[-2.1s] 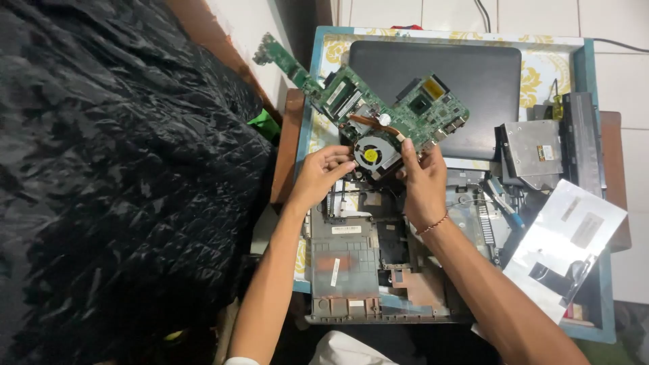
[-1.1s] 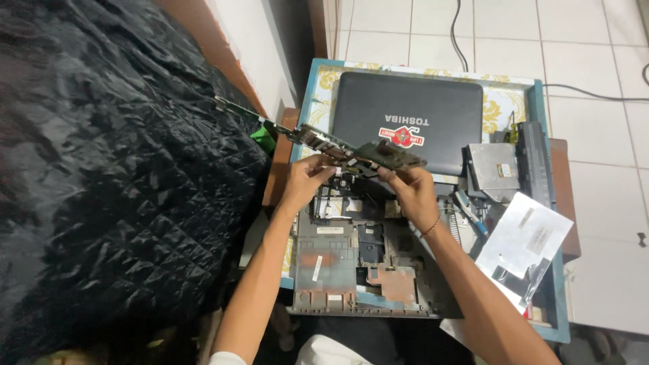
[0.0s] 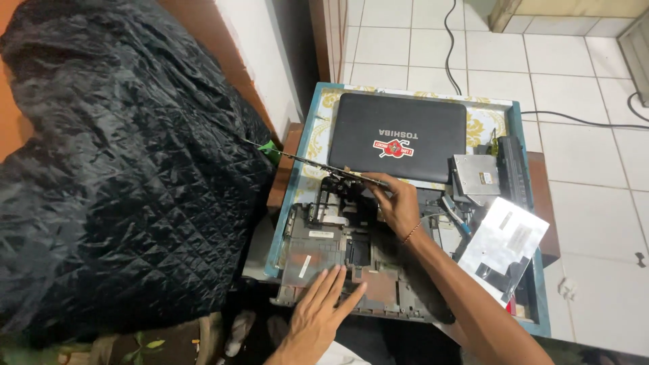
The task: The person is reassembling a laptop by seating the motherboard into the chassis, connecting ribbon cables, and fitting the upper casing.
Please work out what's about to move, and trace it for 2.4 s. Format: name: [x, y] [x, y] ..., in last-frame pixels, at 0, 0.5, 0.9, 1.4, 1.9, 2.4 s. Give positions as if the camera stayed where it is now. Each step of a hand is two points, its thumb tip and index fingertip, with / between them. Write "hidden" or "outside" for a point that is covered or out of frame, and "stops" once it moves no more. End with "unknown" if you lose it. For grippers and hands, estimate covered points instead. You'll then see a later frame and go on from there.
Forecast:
green motherboard with fan: [340, 173] [352, 149] [366, 155] [373, 174] [384, 172] [384, 172]
dark plastic laptop bottom casing: [363, 253] [361, 279] [355, 277] [350, 272] [357, 270] [365, 274]
left hand: [339, 309]/[363, 283] [331, 334]/[352, 316] [327, 337]/[346, 313] [345, 350]/[347, 302] [286, 285]/[271, 290] [283, 287]/[289, 299]
right hand: [371, 190]/[364, 174] [373, 171]/[373, 173] [386, 182]/[388, 186] [379, 212]/[377, 222] [391, 208]/[393, 226] [410, 222]/[391, 219]

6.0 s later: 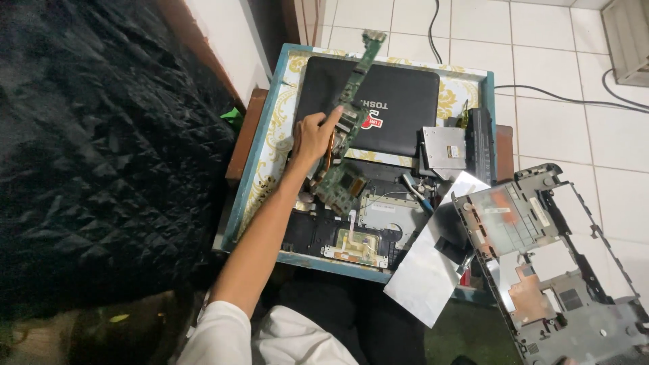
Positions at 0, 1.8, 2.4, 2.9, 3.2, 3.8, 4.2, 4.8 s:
green motherboard with fan: [343, 142] [333, 207] stops
dark plastic laptop bottom casing: hidden [529, 234] [434, 133] [424, 130] [417, 128] [413, 135] [421, 133] [410, 117]
silver-backed laptop keyboard: [438, 249] [438, 249] [438, 249] [438, 249] [438, 249] [438, 249] [442, 264] [474, 275]
left hand: [341, 108]/[320, 139] [338, 178]/[331, 170] [264, 227]/[257, 216] [265, 227]/[258, 214] [268, 228]/[260, 214] [264, 223]/[260, 213] [380, 149]/[370, 155] [375, 141]/[373, 134]

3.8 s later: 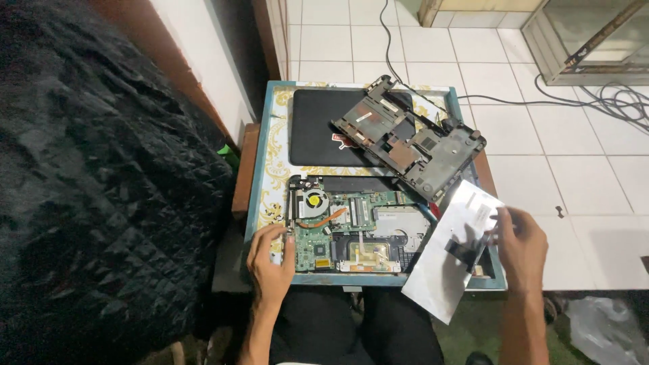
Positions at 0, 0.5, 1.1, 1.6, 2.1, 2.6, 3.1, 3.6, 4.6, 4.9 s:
dark plastic laptop bottom casing: [409, 140] [412, 138] [399, 124] [365, 110] [355, 106] [365, 114] stops
silver-backed laptop keyboard: [453, 251] [454, 253] [477, 260] [441, 136] [377, 111] [382, 116] stops
blue-handled tool: [427, 205] [427, 205] [427, 205] [427, 205] [427, 205] [427, 205] [432, 213] [438, 219] [461, 224] [466, 237]
left hand: [290, 240]/[285, 231] [378, 157]/[369, 164] [371, 151]/[367, 144] [362, 143]/[355, 146] [361, 143]/[352, 147] [362, 172]/[350, 165] [338, 260]/[300, 224] [338, 257]/[301, 225] [331, 250]/[294, 219] [328, 249]/[292, 219]
right hand: [502, 214]/[499, 213] [474, 273]/[487, 275] [503, 294]/[500, 281] [449, 160]/[454, 164] [377, 121]/[384, 130] [408, 136]/[398, 131] [439, 236]/[449, 227] [446, 232]/[450, 228] [467, 228]/[478, 228] [397, 219]/[391, 207]

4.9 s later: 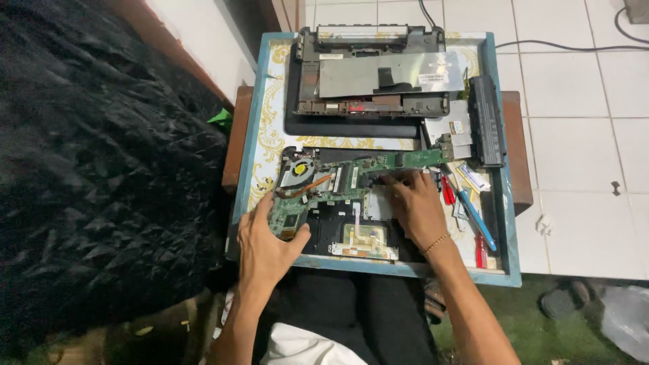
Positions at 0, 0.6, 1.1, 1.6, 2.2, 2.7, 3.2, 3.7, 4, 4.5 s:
green motherboard with fan: [330, 180] [331, 185] [331, 191] [332, 193] [336, 192] [337, 188] [338, 185] [340, 190] [341, 189] [343, 186]
left hand: [306, 229]/[273, 194] [302, 234]/[271, 196] [309, 240]/[275, 201] [315, 240]/[282, 204] [319, 239]/[282, 204] [318, 236]/[286, 207] [320, 233]/[291, 204] [414, 177]/[418, 168] [418, 178]/[417, 172] [418, 174]/[412, 173]
right hand: [393, 197]/[387, 183] [405, 157]/[404, 151] [422, 148]/[417, 148] [434, 161]/[430, 153] [410, 200]/[434, 163] [413, 198]/[437, 162] [414, 203]/[439, 163] stops

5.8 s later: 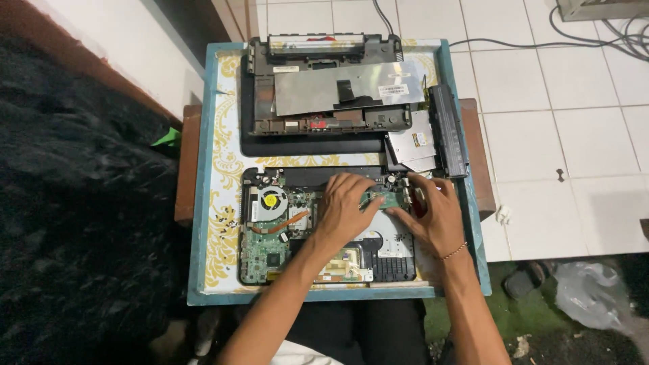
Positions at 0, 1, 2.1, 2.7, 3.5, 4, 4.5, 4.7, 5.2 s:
green motherboard with fan: [306, 215] [307, 230] [307, 230] [326, 205] [318, 209] [312, 206] [313, 205] [293, 209] [268, 232]
left hand: [378, 197]/[373, 185] [361, 310]/[358, 288] [367, 201]/[368, 185] [396, 183]/[392, 180] [394, 182]/[391, 180] [391, 206]/[387, 189] [387, 207]/[390, 190] [380, 202]/[380, 174] [224, 260]/[216, 248]
right hand: [387, 212]/[409, 175] [402, 186]/[409, 160] [428, 175]/[431, 166] [414, 188]/[414, 175] [406, 192]/[411, 173] [392, 210]/[403, 172] [414, 189]/[413, 169] [390, 210]/[400, 171] [386, 208]/[389, 178]

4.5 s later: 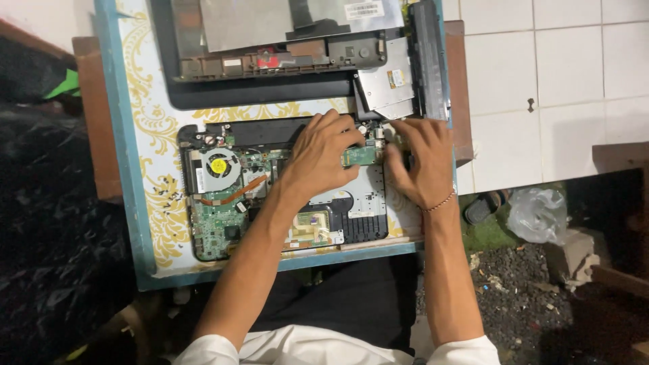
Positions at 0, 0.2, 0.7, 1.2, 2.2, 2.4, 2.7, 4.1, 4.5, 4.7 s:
green motherboard with fan: [266, 179] [237, 192] [204, 223] [198, 228] [217, 213] [216, 209] [216, 206] [209, 188] stops
left hand: [356, 165]/[360, 146] [349, 163]/[350, 129] [161, 240]/[147, 227] [169, 224]/[163, 213] [175, 208]/[171, 219] [176, 207]/[173, 215] [162, 197]/[152, 174] [212, 193]/[192, 148] [208, 190]/[191, 150] [207, 189]/[190, 150]
right hand: [388, 147]/[388, 123] [360, 173]/[373, 126] [355, 170]/[360, 135] [354, 167]/[359, 138] [353, 165]/[360, 134] [350, 166]/[361, 134] [348, 167]/[362, 129] [355, 157]/[367, 132] stops

